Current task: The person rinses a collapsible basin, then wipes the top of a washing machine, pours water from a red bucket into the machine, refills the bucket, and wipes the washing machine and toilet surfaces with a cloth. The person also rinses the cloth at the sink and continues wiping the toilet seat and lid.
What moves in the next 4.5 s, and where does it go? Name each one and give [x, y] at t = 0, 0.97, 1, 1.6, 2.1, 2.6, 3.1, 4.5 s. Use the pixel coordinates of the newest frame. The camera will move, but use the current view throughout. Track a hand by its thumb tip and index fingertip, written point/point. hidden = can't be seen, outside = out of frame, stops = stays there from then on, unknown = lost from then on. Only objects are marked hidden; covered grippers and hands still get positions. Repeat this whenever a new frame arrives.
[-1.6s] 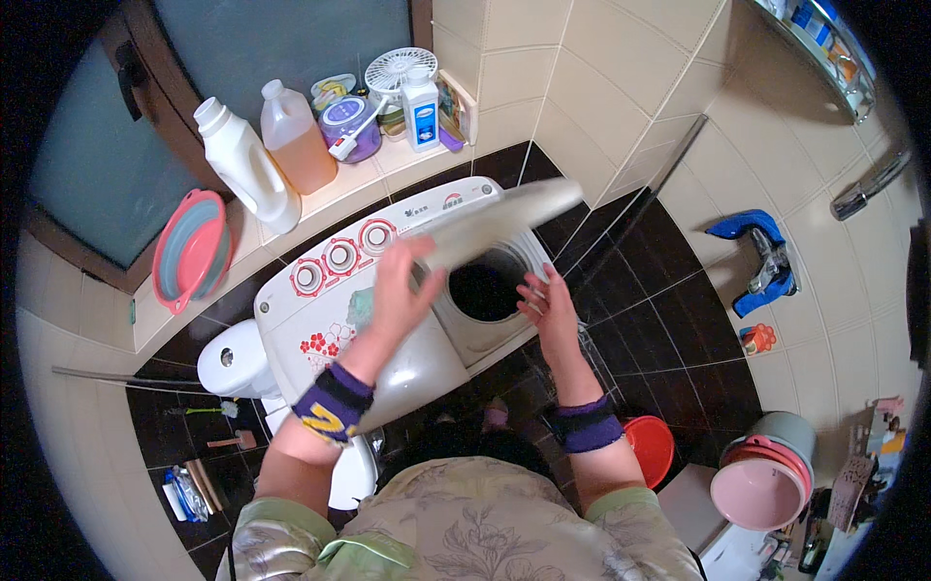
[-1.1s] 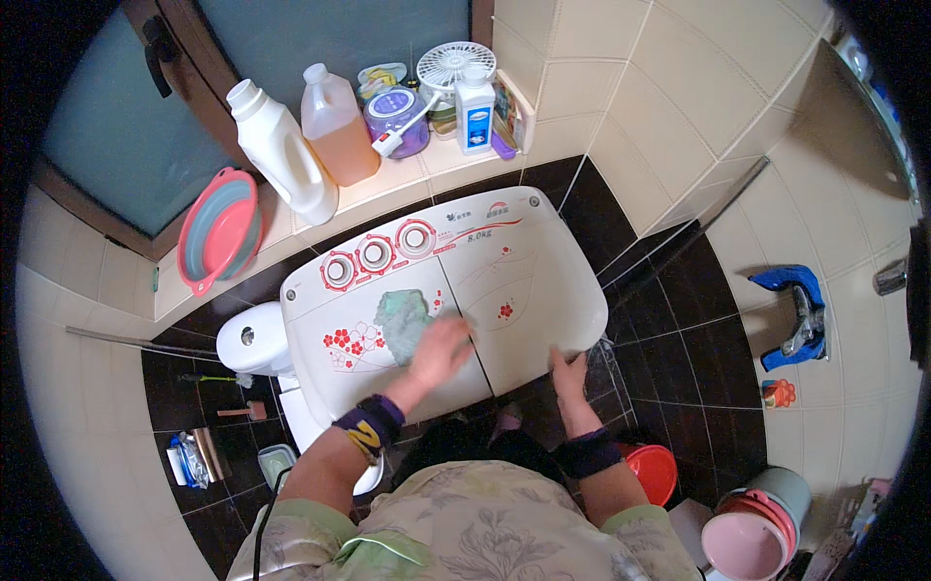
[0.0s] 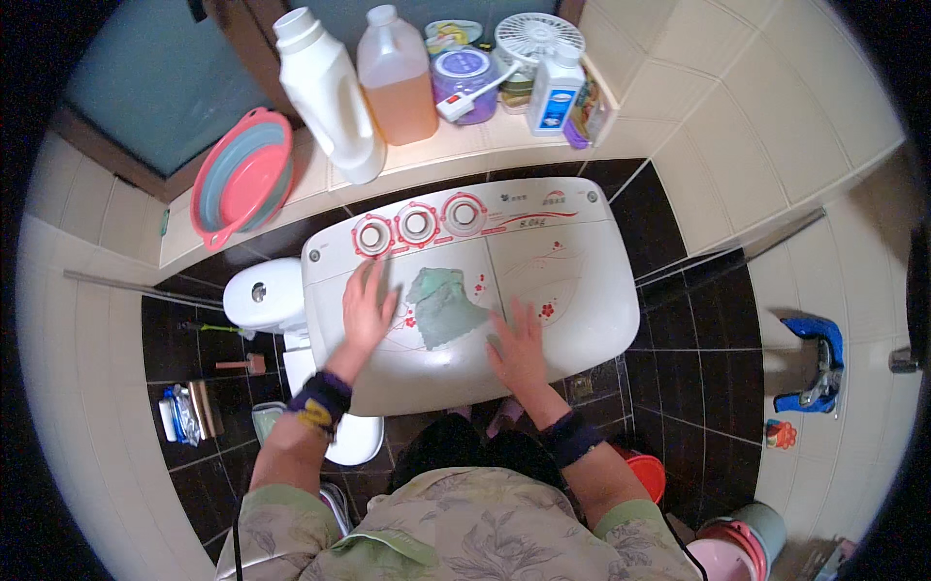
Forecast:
green cleaning cloth: [444, 306] [302, 265] [297, 271] [336, 317] [384, 362] [462, 357] [511, 351] [583, 210]
left hand: [392, 295]/[379, 261] [355, 369]/[327, 348] [355, 368]/[326, 348] [350, 368]/[324, 346] [344, 354]/[319, 338] [336, 349]/[313, 333] [334, 348]/[311, 332] [329, 361]/[308, 343]
right hand: [482, 349]/[488, 313] [326, 299]/[320, 264] [327, 311]/[317, 279] [371, 346]/[355, 318] [402, 388]/[390, 355] [451, 384]/[449, 350] [494, 376]/[490, 346] [557, 217]/[574, 194]

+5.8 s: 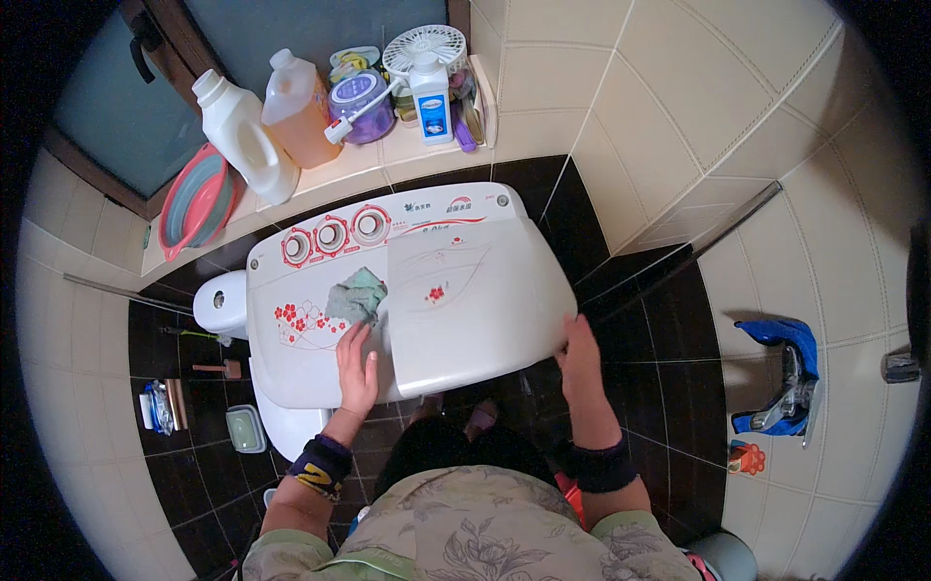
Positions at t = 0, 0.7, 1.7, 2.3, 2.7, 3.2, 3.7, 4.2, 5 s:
white spin tub lid: [473, 302] [445, 163] stops
translucent inner spin tub cover: hidden [473, 299] [466, 233] stops
dark laundry: hidden hidden [458, 299] [456, 303] [469, 338] [458, 318] [482, 304] [458, 305] [468, 337]
left hand: [375, 353]/[364, 326] [398, 268]/[396, 238] [480, 344]/[508, 313] [474, 337]/[488, 325] [482, 317]/[484, 316] [471, 355]/[472, 351] [467, 293]/[452, 285] [484, 302]/[476, 281] [492, 313]/[499, 286]
right hand: [568, 312]/[571, 311] [494, 347]/[491, 332] [527, 326]/[548, 309] [525, 327]/[547, 309] [525, 328]/[547, 310] [526, 328]/[548, 311] [527, 325]/[548, 305] [524, 327]/[546, 308] [520, 331]/[543, 314]

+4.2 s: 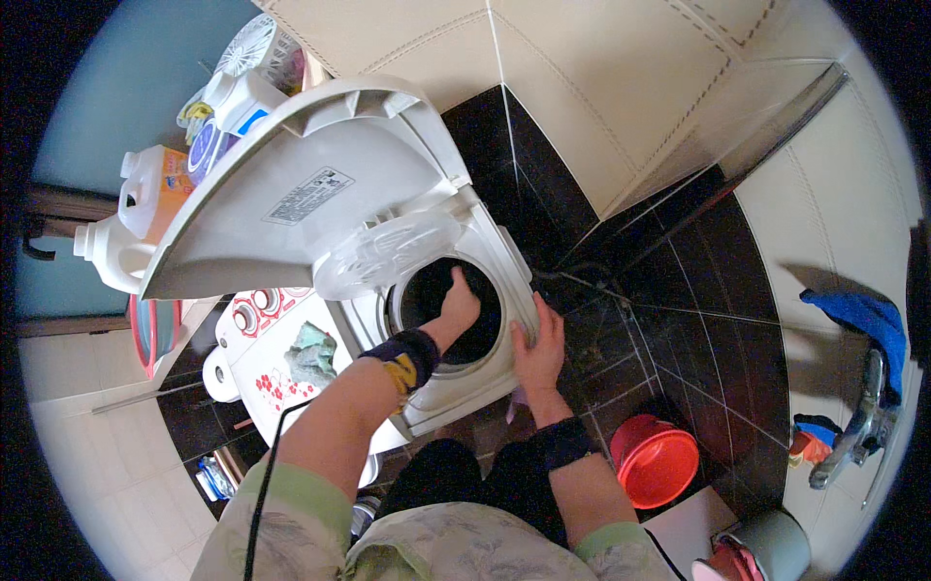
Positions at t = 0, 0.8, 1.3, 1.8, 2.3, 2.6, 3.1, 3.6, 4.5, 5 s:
white spin tub lid: [305, 189] [305, 189] [305, 189] [305, 189] [324, 193] [402, 343] [424, 329] stops
dark laundry: [444, 305] [470, 332] [467, 329] [460, 318] [460, 318] hidden hidden hidden hidden hidden
left hand: [472, 293]/[457, 270] [491, 295]/[491, 261] [480, 308]/[482, 284] [461, 308]/[460, 287] [233, 276]/[189, 238] [400, 442]/[388, 411] [462, 409]/[460, 390] [285, 295]/[263, 285] [326, 396]/[302, 383] [328, 397]/[305, 384]
right hand: [517, 325]/[538, 295] [512, 332]/[537, 303] [514, 334]/[540, 305] [515, 324]/[540, 293] [544, 303]/[549, 282] [610, 298]/[580, 279] [480, 325]/[495, 283] [456, 345]/[467, 298] [325, 379]/[300, 358] [353, 379]/[324, 358]

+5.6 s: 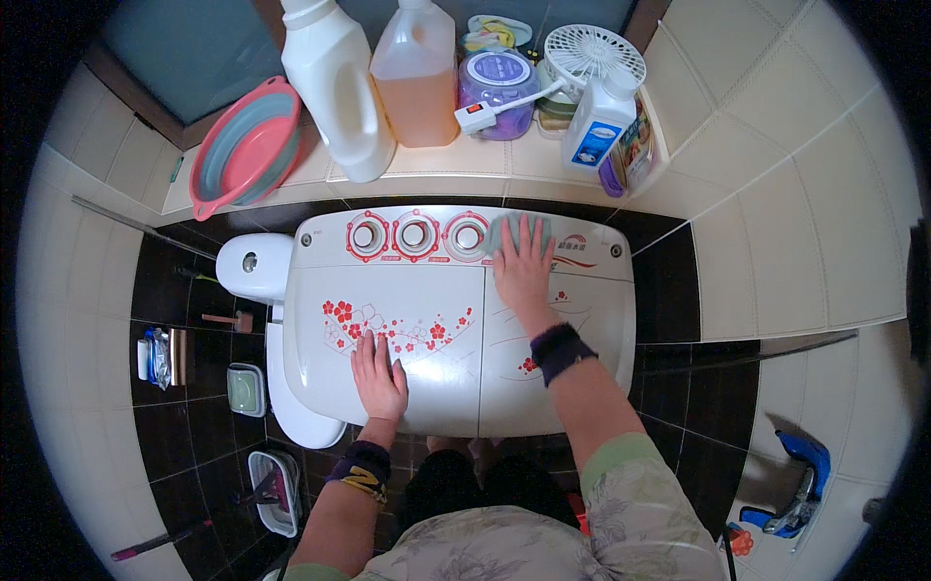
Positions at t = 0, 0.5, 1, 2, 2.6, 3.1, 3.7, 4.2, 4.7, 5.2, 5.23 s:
green cleaning cloth: [518, 235] [538, 232] [563, 304] [589, 404] [461, 390] [325, 377] [320, 327] [311, 290] [301, 283] [292, 270] [292, 270]
left hand: [396, 364]/[380, 336] [394, 365]/[379, 337] [391, 363]/[378, 335] [383, 358]/[373, 333] [369, 369]/[356, 341] [311, 376]/[303, 358] [323, 379]/[311, 362] stops
right hand: [496, 256]/[507, 224] [520, 256]/[533, 222] [546, 327]/[560, 292] [564, 412]/[585, 388] [446, 410]/[448, 382] [332, 403]/[320, 376] [323, 351]/[314, 320] [314, 328]/[308, 299] [308, 317]/[299, 289] [299, 307]/[291, 280] [300, 311]/[292, 283]

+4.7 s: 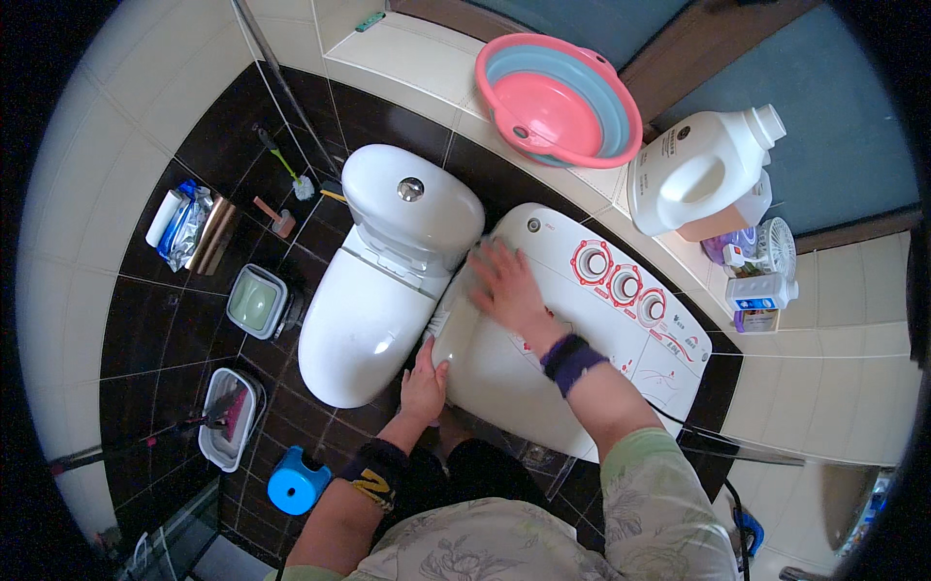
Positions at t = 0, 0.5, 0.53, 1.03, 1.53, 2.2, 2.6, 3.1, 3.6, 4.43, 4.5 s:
green cleaning cloth: [492, 259] [489, 240] [488, 240] [480, 251] [470, 214] [395, 170] [453, 196] [385, 194] [373, 173] [381, 49] [383, 45]
left hand: [445, 364]/[429, 339] [439, 363]/[422, 340] [439, 363]/[422, 339] [433, 363]/[418, 341] [401, 319]/[394, 291] [361, 231]/[376, 198] [359, 234]/[376, 195] [332, 291]/[339, 269] [337, 302]/[344, 281] [406, 82]/[407, 55] [408, 76]/[407, 51]
right hand: [472, 294]/[474, 259] [469, 279]/[472, 245] [467, 283]/[470, 249] [459, 291]/[464, 256] [462, 223]/[466, 210] [381, 191]/[389, 166] [427, 203]/[448, 184] [370, 223]/[375, 194] [364, 191]/[368, 172] [433, 92]/[444, 72] [434, 93]/[445, 74]

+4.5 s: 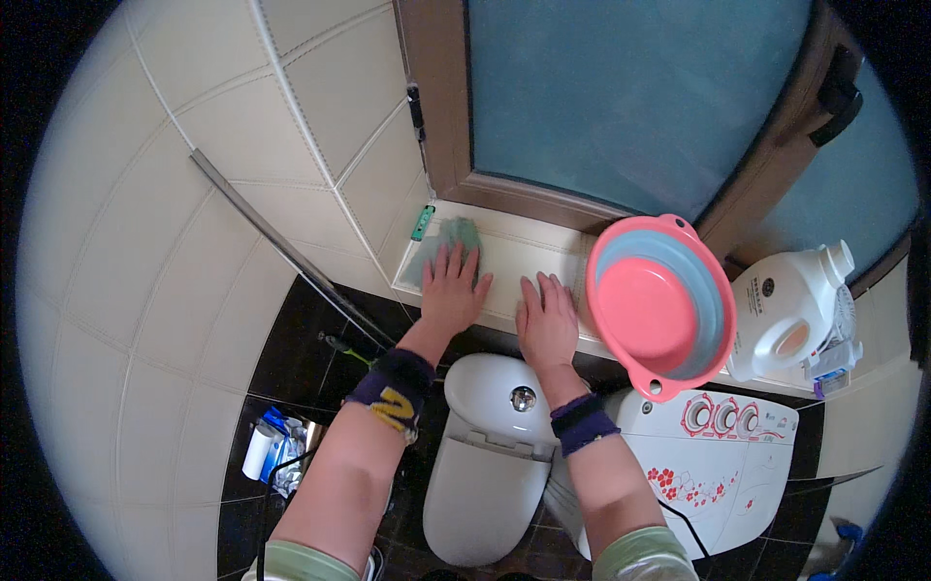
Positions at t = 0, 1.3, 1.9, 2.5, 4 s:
green cleaning cloth: [444, 247] [451, 175] [494, 244] [417, 273] [475, 233]
pink and grey collapsible basin: [659, 305] [659, 305] [659, 305] [659, 305] [636, 462]
left hand: [485, 281]/[472, 248] [462, 183]/[426, 172] [488, 264]/[494, 244] [440, 292]/[432, 266] [512, 251]/[489, 226]
right hand: [523, 303]/[527, 278] [518, 313]/[524, 284] [518, 312]/[524, 283] [517, 319]/[530, 290] [627, 544]/[627, 525]

